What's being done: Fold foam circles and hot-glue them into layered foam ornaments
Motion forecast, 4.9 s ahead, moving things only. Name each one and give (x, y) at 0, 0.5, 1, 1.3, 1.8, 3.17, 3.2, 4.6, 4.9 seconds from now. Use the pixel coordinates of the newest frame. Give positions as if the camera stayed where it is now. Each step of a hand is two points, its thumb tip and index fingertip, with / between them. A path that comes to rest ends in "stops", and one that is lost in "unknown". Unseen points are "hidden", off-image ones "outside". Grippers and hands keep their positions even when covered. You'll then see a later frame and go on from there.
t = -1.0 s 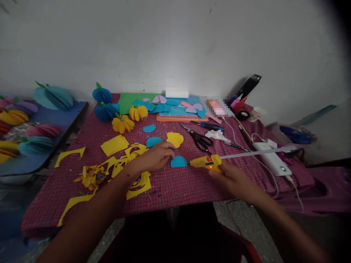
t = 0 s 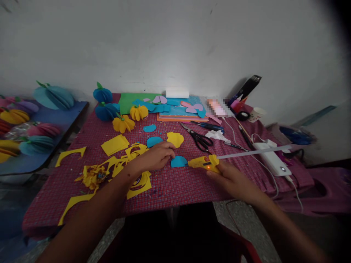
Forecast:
yellow hot glue gun: (206, 162) (198, 162) (193, 163) (199, 162) (209, 162) (230, 147) stops
left hand: (170, 156)/(174, 161) (170, 156)/(174, 161) (170, 156)/(175, 160) (170, 156)/(174, 161) (171, 156)/(175, 161) (170, 154)/(174, 157) (169, 152)/(173, 156) (174, 154)/(179, 149) (175, 157)/(180, 150)
right hand: (208, 171)/(206, 171) (201, 172)/(197, 171) (196, 172)/(195, 173) (201, 172)/(198, 171) (212, 171)/(211, 172) (215, 161)/(210, 159) (212, 162)/(207, 160) (182, 155)/(182, 156) (187, 156)/(187, 157)

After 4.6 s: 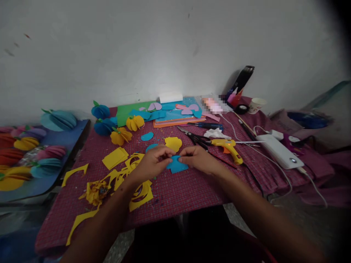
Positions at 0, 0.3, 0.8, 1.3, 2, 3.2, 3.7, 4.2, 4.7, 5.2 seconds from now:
folded blue foam circle: (175, 161) (179, 161) (179, 162) (180, 163) (179, 164) (179, 165) (178, 168) (181, 165) hidden hidden
left hand: (171, 160)/(175, 154) (174, 163)/(178, 155) (174, 164)/(177, 158) (174, 166)/(178, 160) (173, 167)/(178, 161) (172, 167)/(178, 165) (174, 168)/(178, 170) (176, 170)/(182, 173) (174, 171)/(179, 174) (176, 172)/(178, 175)
right hand: (179, 160)/(180, 161) (185, 161)/(186, 162) (186, 162)/(187, 165) (187, 162)/(187, 165) (186, 162)/(187, 166) (186, 164)/(188, 166) (185, 165)/(179, 165) (221, 160)/(222, 161) (187, 170)/(188, 171) (191, 169)/(193, 173)

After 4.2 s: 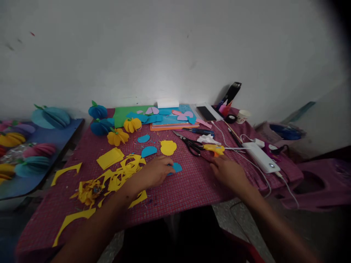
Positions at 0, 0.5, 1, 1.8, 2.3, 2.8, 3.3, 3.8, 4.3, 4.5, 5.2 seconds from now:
left hand: (171, 171)/(176, 175) (169, 172)/(174, 176) (170, 173)/(172, 177) (169, 165)/(176, 167) (169, 165)/(177, 167) (167, 166)/(175, 168) (168, 166)/(176, 167) (166, 162)/(173, 162) (168, 171)/(167, 164) (153, 148)/(151, 153) (149, 152)/(148, 155)
right hand: (212, 164)/(213, 165) (181, 172)/(181, 173) (185, 171)/(187, 175) (182, 176)/(181, 178) (183, 179)/(181, 177) (178, 181)/(176, 182) (177, 183)/(173, 181) (204, 171)/(199, 166) (184, 162)/(178, 160) (184, 157)/(179, 155) (182, 162)/(178, 162)

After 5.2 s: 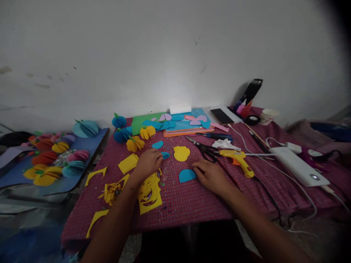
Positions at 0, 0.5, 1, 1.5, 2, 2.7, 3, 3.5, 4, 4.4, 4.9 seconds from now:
yellow hot glue gun: (237, 158) (237, 158) (237, 158) (237, 158) (237, 158) (258, 152) (230, 162) (201, 173) (199, 177) stops
folded blue foam circle: (165, 155) (164, 155) (184, 163) (185, 168) (184, 165) (173, 191) (172, 186) (169, 179) stops
left hand: (162, 158)/(162, 160) (162, 153)/(161, 156) (180, 169)/(185, 168) (183, 170)/(185, 170) (179, 165)/(181, 167) (173, 183)/(175, 187) (171, 179)/(173, 183) (169, 172)/(174, 177) (170, 175)/(172, 179) stops
right hand: (195, 169)/(191, 168) (196, 169)/(191, 168) (187, 165)/(190, 171) (190, 169)/(189, 173) (245, 164)/(247, 160) (249, 167)/(251, 163) (227, 173)/(228, 176) (202, 183)/(202, 183) (202, 188)/(200, 186) (201, 187)/(198, 185) (200, 185)/(199, 184)

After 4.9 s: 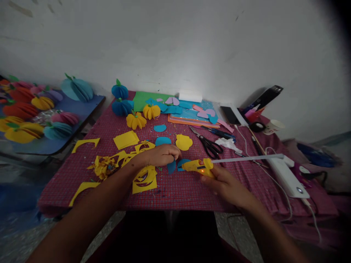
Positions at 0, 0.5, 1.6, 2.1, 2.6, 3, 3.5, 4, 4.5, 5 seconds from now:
yellow hot glue gun: (200, 167) (201, 163) (207, 160) (212, 162) (217, 167) (216, 169) (207, 170) (201, 169) (211, 167) (241, 161)
right hand: (201, 177)/(199, 176) (201, 173)/(200, 172) (206, 170)/(208, 171) (212, 173)/(212, 173) (218, 179)/(216, 180) (217, 181)/(214, 181) (208, 181)/(205, 180) (203, 181)/(198, 177) (213, 179)/(208, 174) (240, 172)/(241, 174)

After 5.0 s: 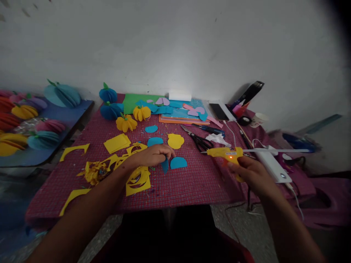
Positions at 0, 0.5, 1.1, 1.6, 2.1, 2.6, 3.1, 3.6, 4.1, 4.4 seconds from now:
yellow hot glue gun: (228, 154) (236, 153) (225, 151) stops
folded blue foam circle: (165, 166) (171, 160) (175, 157) (177, 157) (179, 159) stops
left hand: (164, 159)/(166, 163) (167, 156)/(169, 157) (171, 155)/(172, 156) (172, 155)/(173, 155) (176, 155)/(177, 157) (178, 155)/(178, 157) (175, 160)/(170, 163) stops
right hand: (228, 164)/(229, 166) (238, 159)/(235, 161) (228, 155)/(226, 159) (226, 153)/(224, 158) (202, 156)/(199, 156) (188, 159)/(188, 162) stops

